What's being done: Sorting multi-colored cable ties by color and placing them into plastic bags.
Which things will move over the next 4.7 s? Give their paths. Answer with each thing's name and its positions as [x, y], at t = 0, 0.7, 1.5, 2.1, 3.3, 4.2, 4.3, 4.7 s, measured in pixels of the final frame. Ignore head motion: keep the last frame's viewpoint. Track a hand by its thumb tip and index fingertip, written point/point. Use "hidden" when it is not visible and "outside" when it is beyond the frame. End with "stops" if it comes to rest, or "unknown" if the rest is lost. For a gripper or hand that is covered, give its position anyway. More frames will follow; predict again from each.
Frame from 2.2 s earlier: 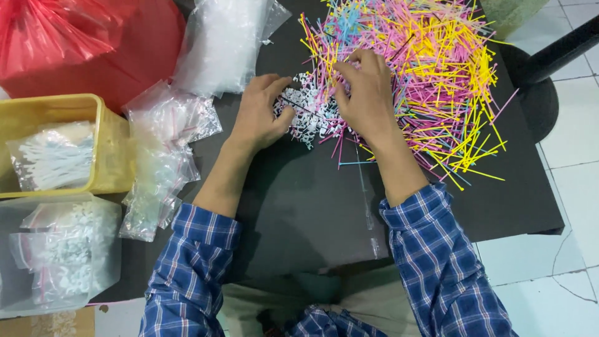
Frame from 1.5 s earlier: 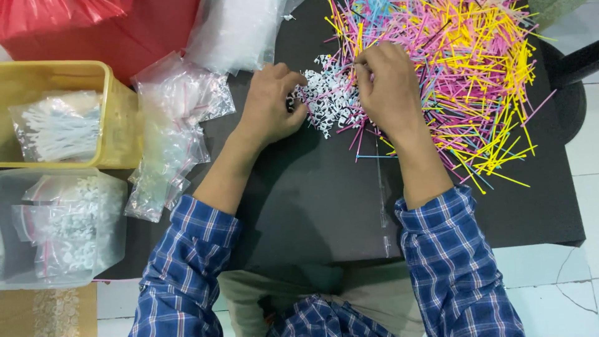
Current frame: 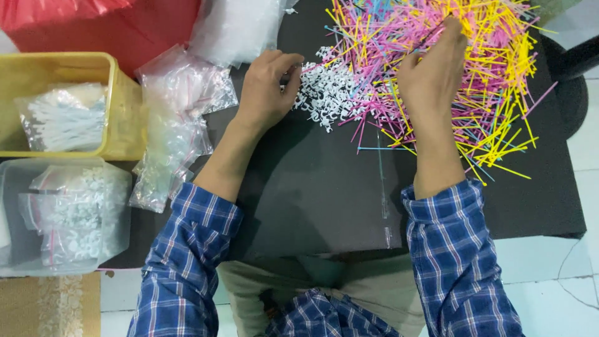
left hand: [298, 69]/[302, 60] [311, 124]/[313, 118] [311, 144]/[310, 136] [304, 124]/[312, 110] [283, 117]/[299, 100] [294, 126]/[302, 114] [296, 127]/[304, 115] [293, 130]/[298, 126]
right hand: [419, 52]/[445, 22] [336, 132]/[337, 129] [337, 127]/[332, 122] [332, 130]/[329, 127] [331, 123]/[326, 120] [322, 113]/[319, 107] [316, 125]/[311, 111] [320, 103]/[318, 103]

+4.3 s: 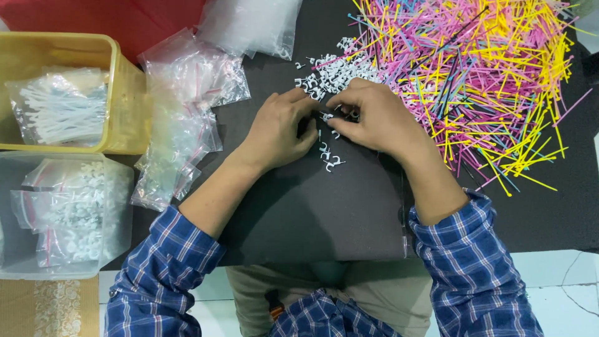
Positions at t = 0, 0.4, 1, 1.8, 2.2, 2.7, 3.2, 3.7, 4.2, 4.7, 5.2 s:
small bunch of white cable clips: [329, 156] [329, 156] [328, 153] [328, 152] [328, 152] [328, 152] [322, 145] [319, 151] stops
left hand: [311, 125]/[320, 112] [308, 128]/[313, 124] [308, 129]/[316, 129] [290, 107]/[308, 96] [279, 98]/[300, 84] [284, 99]/[300, 96] [294, 137]/[309, 122] [321, 165]/[318, 128] [323, 107]/[330, 96] [337, 104]/[341, 88] [325, 103]/[338, 89]
right hand: [334, 124]/[329, 108] [340, 101]/[338, 101] [330, 128]/[326, 124] [323, 113]/[316, 106] [331, 104]/[321, 94] [326, 119]/[314, 113] [344, 140]/[331, 110] [348, 116]/[337, 101] [357, 115]/[357, 106] [373, 104]/[371, 100] [358, 103]/[356, 98]

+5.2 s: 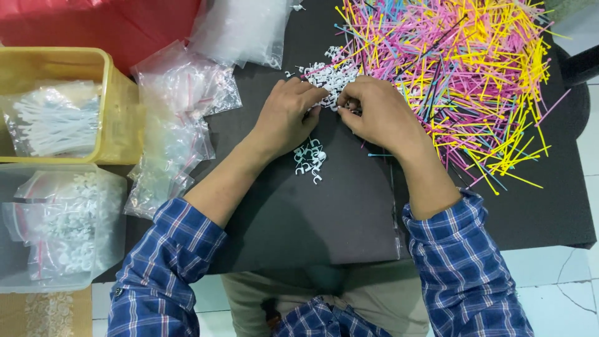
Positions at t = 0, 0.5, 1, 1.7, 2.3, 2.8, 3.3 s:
left hand: [313, 111]/[325, 97] [306, 107]/[317, 93] [309, 113]/[321, 98] [308, 124]/[328, 110] [306, 126]/[321, 115] [308, 123]/[302, 113] [290, 104]/[289, 100]
right hand: [344, 110]/[342, 105] [340, 110]/[336, 100] [339, 118]/[341, 116] [338, 122]/[338, 120] [325, 140]/[324, 135] [330, 134]/[327, 132] [320, 133]/[311, 132]

